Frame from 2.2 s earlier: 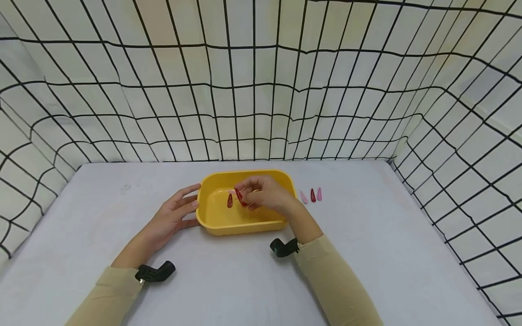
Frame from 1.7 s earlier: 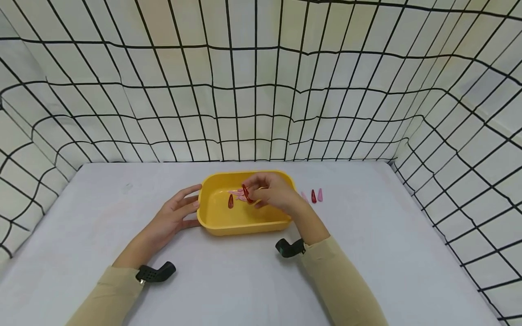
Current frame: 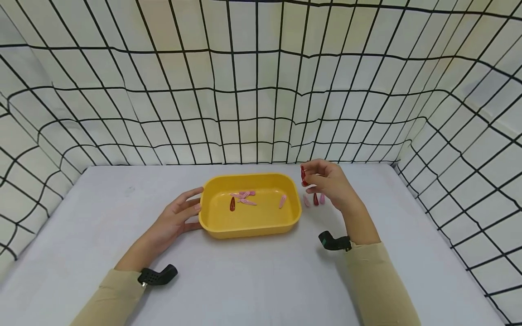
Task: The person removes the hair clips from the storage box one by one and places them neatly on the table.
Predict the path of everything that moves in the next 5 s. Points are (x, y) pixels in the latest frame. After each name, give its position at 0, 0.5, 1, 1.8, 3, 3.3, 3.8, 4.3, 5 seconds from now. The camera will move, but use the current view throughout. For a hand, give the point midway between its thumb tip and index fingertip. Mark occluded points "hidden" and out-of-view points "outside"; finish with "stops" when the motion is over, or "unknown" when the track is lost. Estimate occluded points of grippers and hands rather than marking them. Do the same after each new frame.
dark red hair clip: (303, 176) (313, 176) (322, 177) (328, 184) (330, 195) stops
right hand: (294, 173) (303, 172) (312, 173) (318, 180) (319, 192) (320, 190) (304, 175) (272, 177) (236, 198)

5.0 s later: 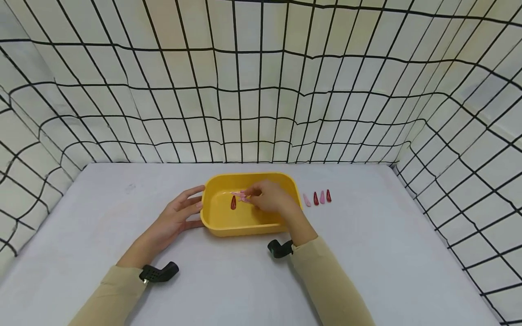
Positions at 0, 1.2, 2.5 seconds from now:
light pink hair clip: hidden (251, 209) (287, 185)
right hand: (238, 197) (244, 208) (272, 185)

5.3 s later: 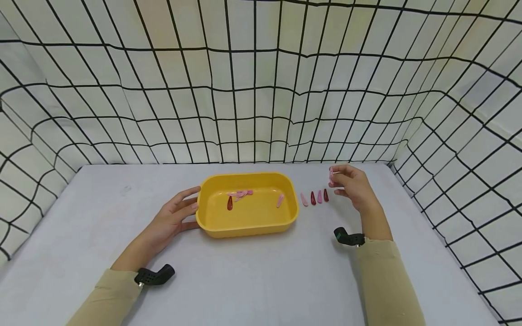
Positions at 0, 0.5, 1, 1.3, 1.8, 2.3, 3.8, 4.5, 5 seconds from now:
light pink hair clip: (331, 177) (333, 182) (333, 191) (332, 193) (333, 193) (332, 194) hidden (330, 194) (330, 194)
right hand: (320, 172) (322, 177) (323, 185) (322, 187) (323, 188) (323, 190) (283, 177) (249, 188) (245, 191)

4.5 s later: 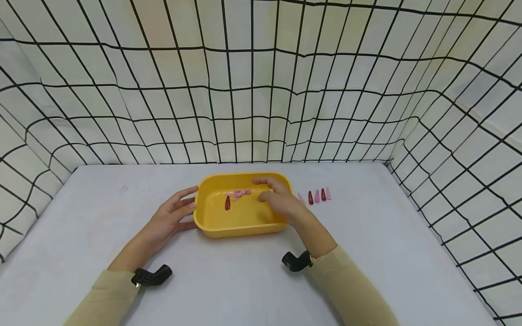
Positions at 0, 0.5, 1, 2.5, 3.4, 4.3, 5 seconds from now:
light pink hair clip: (278, 201) (278, 201) (238, 208) (250, 197) (285, 184) (292, 181) (311, 172)
right hand: (246, 188) (242, 191) (229, 207) (237, 196) (272, 181) (282, 176) (299, 169)

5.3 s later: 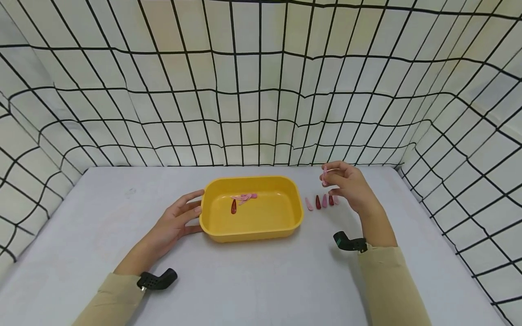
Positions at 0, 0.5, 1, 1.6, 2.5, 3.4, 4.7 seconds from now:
light pink hair clip: (325, 176) (333, 176) (340, 180) (342, 187) (342, 196) (341, 197) hidden
right hand: (312, 172) (321, 171) (328, 176) (331, 182) (333, 191) (331, 193) (277, 177)

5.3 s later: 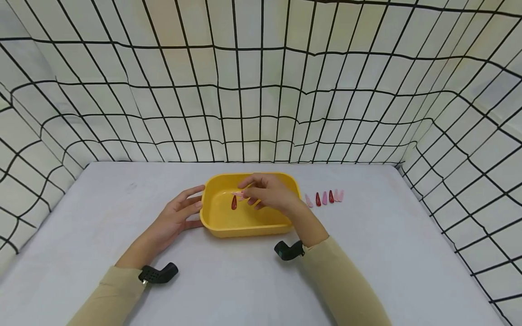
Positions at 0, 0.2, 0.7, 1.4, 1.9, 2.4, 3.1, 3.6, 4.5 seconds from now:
dark red hair clip: (234, 203) (234, 203) (239, 202) (240, 202) (245, 199) (264, 195) (272, 186) (277, 182) (287, 177)
right hand: (232, 192) (225, 200) (230, 208) (233, 207) (235, 203) (250, 188) (258, 183) (264, 179) (274, 173)

